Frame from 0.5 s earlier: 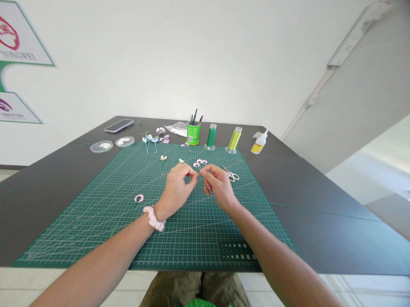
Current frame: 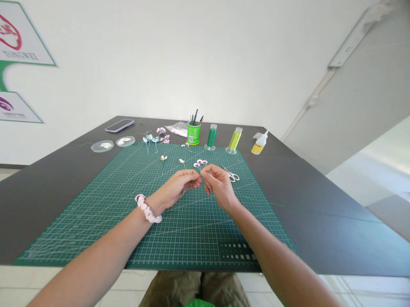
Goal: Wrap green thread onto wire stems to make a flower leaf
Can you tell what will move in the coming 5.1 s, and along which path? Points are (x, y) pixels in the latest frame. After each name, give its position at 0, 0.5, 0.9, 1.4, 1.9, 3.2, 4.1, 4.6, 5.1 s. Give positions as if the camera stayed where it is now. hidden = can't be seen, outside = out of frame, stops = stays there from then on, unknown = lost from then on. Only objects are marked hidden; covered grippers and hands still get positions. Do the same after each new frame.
wire stem with green leaf and thread: (200, 176) (184, 196) (186, 194) (185, 193) (186, 191) (201, 175) (184, 197) stops

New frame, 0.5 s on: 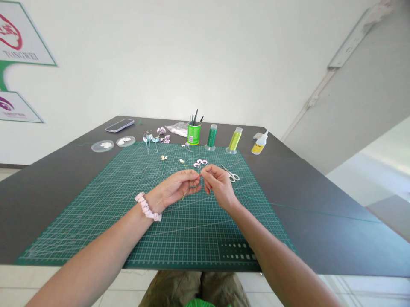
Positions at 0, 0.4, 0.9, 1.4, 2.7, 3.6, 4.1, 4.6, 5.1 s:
wire stem with green leaf and thread: (184, 195) (186, 194) (185, 193) (186, 191) (201, 174) (185, 197) (187, 197) stops

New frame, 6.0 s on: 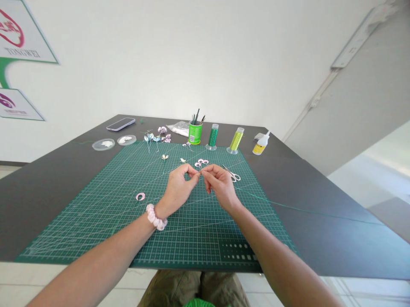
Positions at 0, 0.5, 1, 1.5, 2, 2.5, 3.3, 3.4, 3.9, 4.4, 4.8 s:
wire stem with green leaf and thread: (200, 173) (201, 174) (186, 196) (186, 195) (186, 193) (185, 193) (201, 173) (200, 173) (201, 173) (186, 197) (186, 196)

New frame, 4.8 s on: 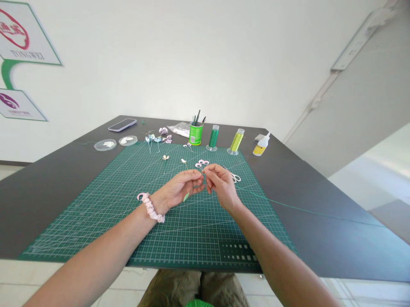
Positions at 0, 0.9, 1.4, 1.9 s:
wire stem with green leaf and thread: (186, 196) (202, 174) (189, 195) (201, 173)

